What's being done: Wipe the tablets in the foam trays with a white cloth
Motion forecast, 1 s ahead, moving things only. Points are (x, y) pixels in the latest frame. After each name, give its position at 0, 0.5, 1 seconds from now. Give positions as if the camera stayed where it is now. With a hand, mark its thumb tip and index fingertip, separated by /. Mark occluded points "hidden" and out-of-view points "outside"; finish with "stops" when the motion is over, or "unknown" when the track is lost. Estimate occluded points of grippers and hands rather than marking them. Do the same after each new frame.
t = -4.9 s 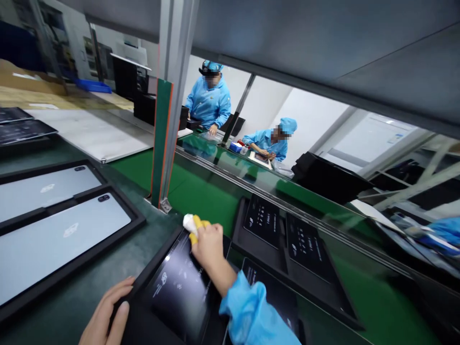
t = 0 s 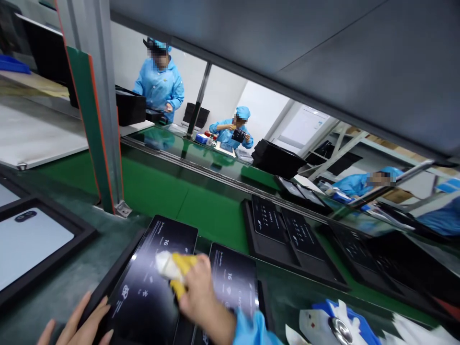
white cloth: (166, 265) (174, 253) (143, 244)
right hand: (171, 283)/(171, 258) (180, 267)/(180, 247) (145, 262)/(149, 253)

